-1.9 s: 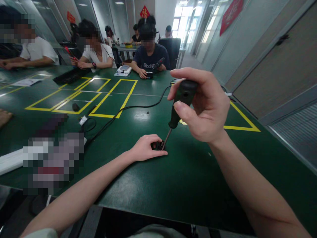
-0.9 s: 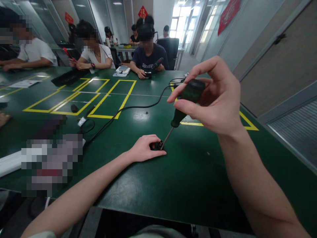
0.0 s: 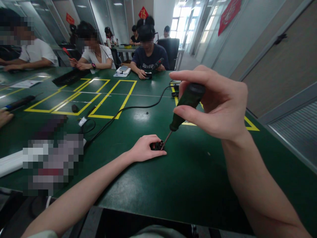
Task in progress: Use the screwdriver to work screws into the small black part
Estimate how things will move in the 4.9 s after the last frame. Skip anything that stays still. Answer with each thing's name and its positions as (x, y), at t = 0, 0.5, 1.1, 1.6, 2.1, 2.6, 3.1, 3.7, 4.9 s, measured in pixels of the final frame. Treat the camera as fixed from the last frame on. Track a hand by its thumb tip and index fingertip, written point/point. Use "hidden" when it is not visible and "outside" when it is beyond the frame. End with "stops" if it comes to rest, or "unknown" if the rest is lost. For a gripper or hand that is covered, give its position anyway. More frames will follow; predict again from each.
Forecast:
right hand: (170, 113)/(169, 79) (169, 117)/(170, 82) (173, 116)/(169, 84) (178, 112)/(169, 85) (178, 104)/(171, 84) (179, 104)/(170, 87) (180, 108)/(170, 88) (169, 110)/(171, 86) (173, 111)/(166, 80)

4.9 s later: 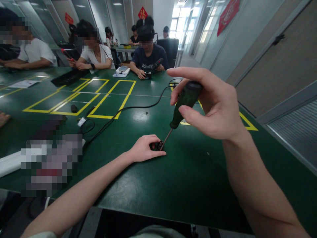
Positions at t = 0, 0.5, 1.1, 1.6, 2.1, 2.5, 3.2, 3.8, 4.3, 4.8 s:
screwdriver with dark green and black handle: (179, 114) (182, 115) (179, 113) (179, 112) (178, 113) (176, 114) (172, 112) (174, 112) (184, 107) (194, 107)
right hand: (172, 112)/(165, 80) (173, 111)/(168, 88) (159, 115)/(174, 89) (161, 111)/(172, 87) (159, 113)/(169, 88) (162, 112)/(168, 72) (162, 116)/(162, 79) (162, 110)/(169, 88) (188, 89)/(185, 75) (192, 84)/(203, 68)

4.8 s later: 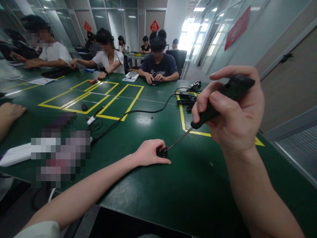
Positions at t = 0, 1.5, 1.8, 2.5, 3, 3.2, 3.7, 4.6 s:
screwdriver with dark green and black handle: (206, 116) (188, 122) (187, 123) (184, 121) (186, 123) (184, 122) (187, 121) (180, 121)
left hand: (171, 165)/(163, 153) (170, 159)/(167, 154) stops
right hand: (205, 96)/(215, 84) (176, 115)/(179, 103) (169, 119)/(177, 102) (182, 116)/(179, 96) (185, 118)/(175, 96) (177, 122)/(174, 97) (173, 121)/(181, 86) (172, 122)/(178, 105)

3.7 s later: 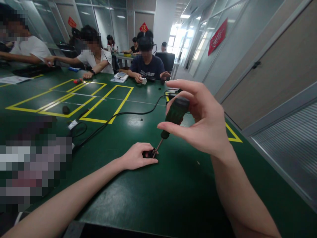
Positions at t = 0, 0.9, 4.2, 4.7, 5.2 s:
screwdriver with dark green and black handle: (169, 126) (164, 125) (183, 127) (174, 143) (182, 141)
small black plastic part: (150, 153) (149, 154) (89, 116) (94, 114) (141, 141)
left hand: (159, 162)/(156, 157) (158, 162)/(157, 156) (96, 119)/(92, 111) (102, 115)/(97, 104) (146, 146)/(146, 125)
right hand: (156, 125)/(162, 90) (156, 127)/(161, 109) (179, 115)/(174, 128) (169, 146)/(167, 143) (177, 140)/(174, 143)

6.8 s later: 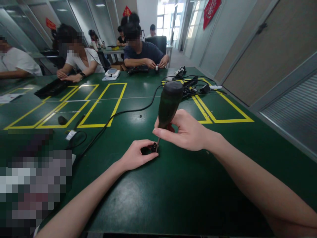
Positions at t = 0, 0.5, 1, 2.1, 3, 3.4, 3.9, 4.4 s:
screwdriver with dark green and black handle: (164, 119) (165, 118) (163, 118) (170, 114) (171, 112) stops
right hand: (150, 132)/(162, 139) (147, 134)/(159, 114) (153, 135)/(150, 110) (163, 120)/(157, 99) (168, 116)/(160, 92) (166, 111)/(163, 86) (167, 109)/(166, 86) (165, 116)/(167, 78)

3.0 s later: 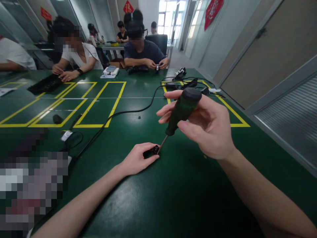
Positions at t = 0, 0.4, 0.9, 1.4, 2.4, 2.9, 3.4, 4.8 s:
screwdriver with dark green and black handle: (174, 122) (175, 120) (176, 121) (175, 122) (178, 122) (178, 121) (182, 126) (176, 136)
left hand: (159, 156)/(161, 152) (159, 156)/(161, 152) (159, 156)/(160, 152) (160, 156)/(161, 152) (160, 156)/(160, 153) (162, 160)/(154, 151) (161, 163)/(156, 156) (162, 165)/(158, 156)
right hand: (170, 125)/(163, 100) (169, 120)/(166, 94) (170, 118)/(169, 94) (168, 125)/(172, 87) (171, 121)/(175, 81) (167, 123)/(179, 69) (168, 132)/(191, 70) (162, 147)/(179, 85)

